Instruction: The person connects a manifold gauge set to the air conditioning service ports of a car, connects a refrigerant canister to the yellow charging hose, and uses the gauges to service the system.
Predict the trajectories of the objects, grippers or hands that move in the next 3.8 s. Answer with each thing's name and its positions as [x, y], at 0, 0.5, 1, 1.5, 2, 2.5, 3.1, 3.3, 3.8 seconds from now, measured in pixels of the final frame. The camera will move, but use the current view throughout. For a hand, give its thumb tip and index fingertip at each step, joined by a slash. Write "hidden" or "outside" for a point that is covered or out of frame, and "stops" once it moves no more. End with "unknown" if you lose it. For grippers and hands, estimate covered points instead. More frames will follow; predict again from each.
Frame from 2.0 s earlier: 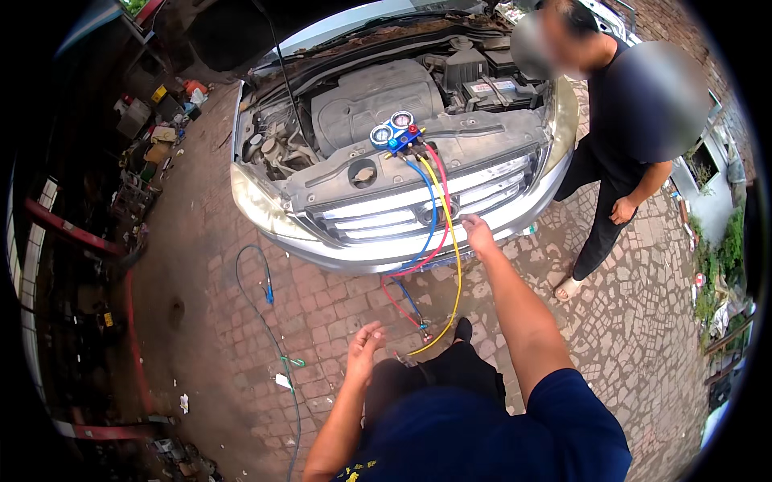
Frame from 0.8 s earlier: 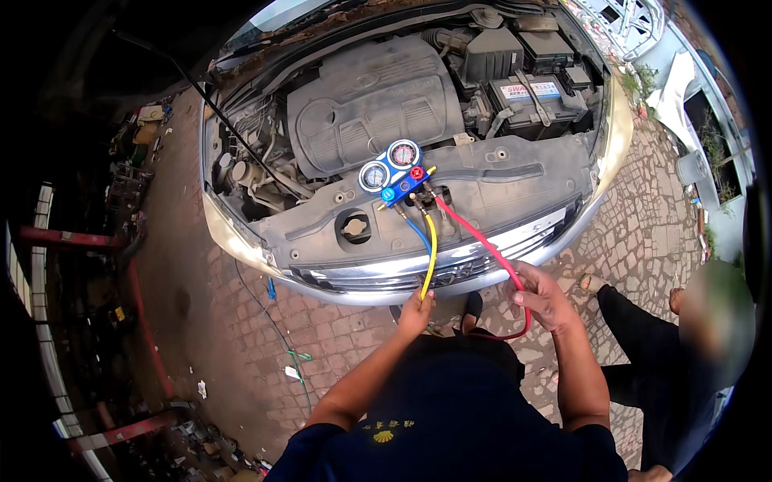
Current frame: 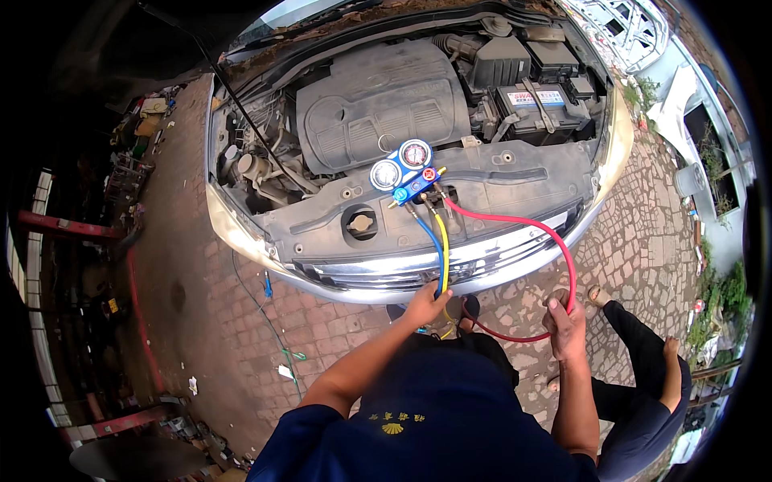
red hose with quick coupler: [567, 255] [545, 248] [465, 267] [347, 263] [446, 312] [419, 296] [432, 268] stops
yellow charging hose: [445, 277] [459, 286] [412, 267] stops
left hand: [448, 291]/[441, 291] [470, 338]/[471, 307] [538, 319]/[548, 333] [372, 296]/[388, 325] [349, 291]/[326, 272] [392, 268]/[372, 223] [413, 280]/[393, 242] [415, 273]/[392, 236] [351, 241]/[396, 226]
right hand: [550, 299]/[549, 308] [547, 286]/[526, 280] [549, 312]/[528, 314] [617, 269]/[615, 274] [618, 185]/[601, 182] [435, 307]/[424, 292] [429, 304]/[432, 320] [431, 303]/[421, 320] [421, 300]/[415, 308]

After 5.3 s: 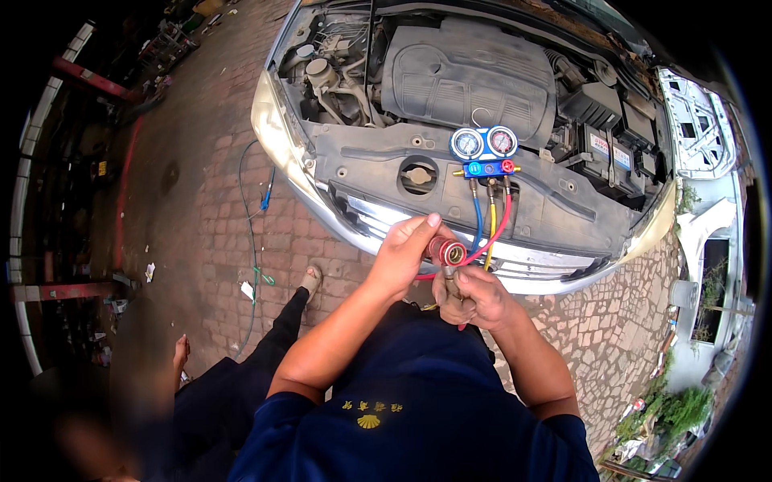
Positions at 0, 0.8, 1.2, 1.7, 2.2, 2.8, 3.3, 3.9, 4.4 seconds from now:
red hose with quick coupler: [482, 251] [474, 290] [469, 294] [473, 292] [469, 279] stops
blue hose with quick coupler: [479, 231] [479, 231] [479, 231] [458, 250] [450, 261] [419, 268] [188, 291] [297, 262] [220, 258]
left hand: [433, 215]/[452, 238] [432, 257]/[436, 250] [422, 290]/[417, 269] [409, 280]/[412, 274] [420, 291]/[415, 284] [404, 282]/[397, 285] [319, 276]/[326, 266] [288, 280]/[288, 282] [209, 294]/[227, 293]
right hand: [461, 270]/[440, 299] [559, 204]/[549, 203] [575, 188]/[574, 193] [580, 214]/[594, 210] [493, 292]/[494, 283] [438, 316]/[437, 307] [366, 309]/[376, 300] [607, 231]/[592, 246] [530, 186]/[544, 177]

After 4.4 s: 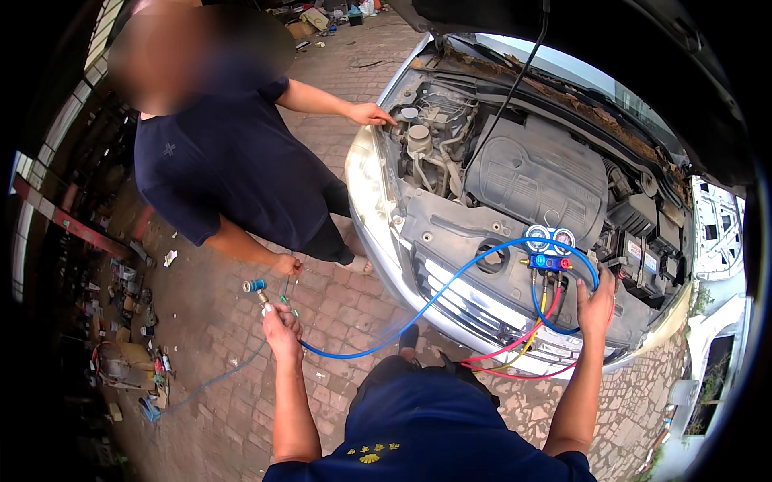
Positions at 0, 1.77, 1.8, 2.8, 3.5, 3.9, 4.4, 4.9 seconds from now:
blue hose with quick coupler: [452, 280] [386, 309] [385, 309] hidden hidden hidden hidden [237, 229]
blue air blow gun with long nozzle: [314, 235] [314, 235] [314, 235] [314, 235] [314, 235] [314, 235] [314, 235] [223, 266]
left hand: [268, 306]/[288, 311] [369, 354]/[363, 346] [366, 350]/[361, 341] [304, 420]/[316, 429] [342, 402]/[359, 406] [312, 407]/[326, 411] [294, 428]/[300, 434] [229, 297]/[225, 286]
right hand: [584, 282]/[595, 276] [502, 231]/[498, 241] [507, 231]/[503, 242] [295, 263]/[297, 262] [294, 268]/[294, 263] [307, 260]/[308, 252] [296, 252]/[300, 247] [220, 258]/[227, 265]

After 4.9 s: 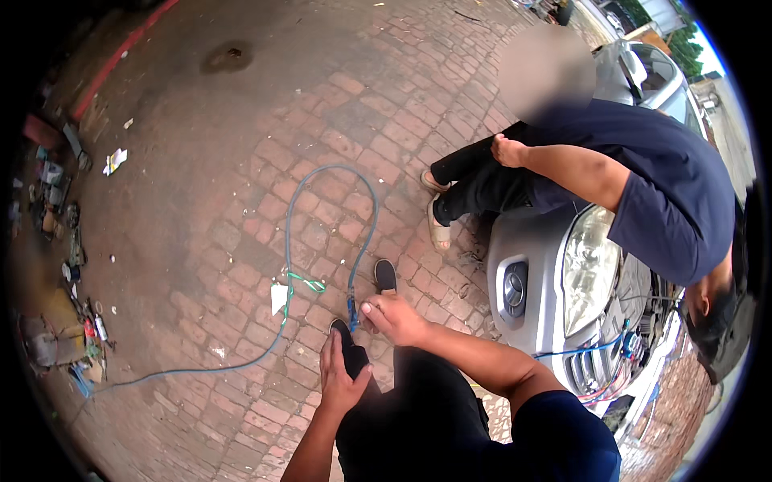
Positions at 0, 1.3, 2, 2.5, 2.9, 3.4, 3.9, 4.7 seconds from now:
blue hose with quick coupler: [573, 352] [573, 352] [535, 377] [561, 408] [550, 406] [542, 404] [530, 392] [526, 380]
blue air blow gun with long nozzle: [352, 311] outside [583, 476] [549, 479] outside outside outside [539, 477]
left hand: [368, 370]/[337, 339] [627, 393]/[618, 392] [627, 334]/[620, 339] [589, 432]/[591, 432] [564, 457]/[563, 458] [566, 450]/[564, 451] [615, 372]/[612, 370] [628, 366]/[630, 356]
right hand: [367, 307]/[373, 316] outside [574, 467]/[573, 464] [546, 473]/[536, 474] outside outside outside/[512, 481] [530, 469]/[522, 467]

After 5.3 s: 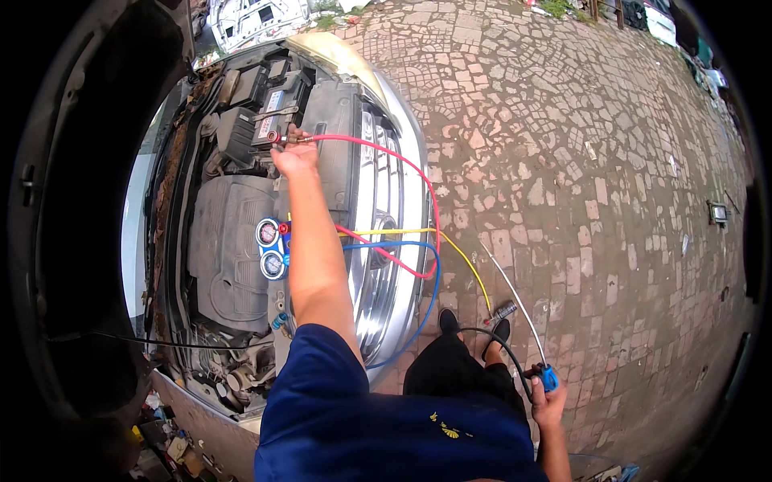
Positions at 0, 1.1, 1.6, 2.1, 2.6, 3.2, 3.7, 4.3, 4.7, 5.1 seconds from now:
red hose with quick coupler: [433, 199] [458, 253] [384, 257] [466, 233] [438, 243] [407, 324] [413, 304] [427, 284] [427, 293] [428, 295]
blue air blow gun with long nozzle: [548, 378] [586, 355] [581, 353] [564, 364] [551, 339] [574, 309] [527, 348] [394, 419] stops
left hand: [269, 145]/[285, 127] [526, 169]/[527, 178] [504, 174]/[505, 178] [462, 173]/[472, 178] [378, 225]/[395, 227] [293, 407]/[302, 398] [306, 402]/[319, 385] [221, 316]/[228, 316] [224, 314]/[232, 314] [230, 316]/[234, 316]
right hand: [537, 376]/[534, 373] [572, 355]/[568, 357] [567, 352]/[563, 365] [552, 361]/[551, 369] [539, 338]/[540, 329] [568, 306]/[573, 307] [393, 391]/[398, 377] [365, 364]/[389, 370] [354, 372]/[379, 377] [345, 372]/[369, 377]

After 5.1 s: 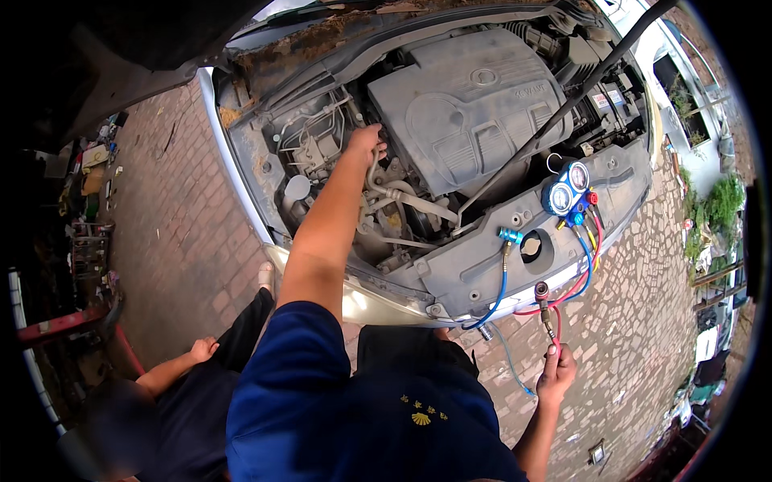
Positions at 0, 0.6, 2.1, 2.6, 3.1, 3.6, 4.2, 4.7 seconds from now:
left hand: [373, 126]/[374, 131] [375, 149]/[370, 160] [357, 163]/[363, 162] [375, 180]/[378, 176] [376, 181]/[379, 176] [380, 177]/[390, 180] [385, 182]/[393, 184] [481, 287]/[485, 265]
right hand: [554, 343]/[548, 356] [547, 343]/[542, 354] [543, 336]/[539, 345] [545, 340]/[541, 350] [546, 342]/[541, 353] [540, 341]/[537, 350] [538, 337]/[534, 347] [524, 334]/[525, 340]

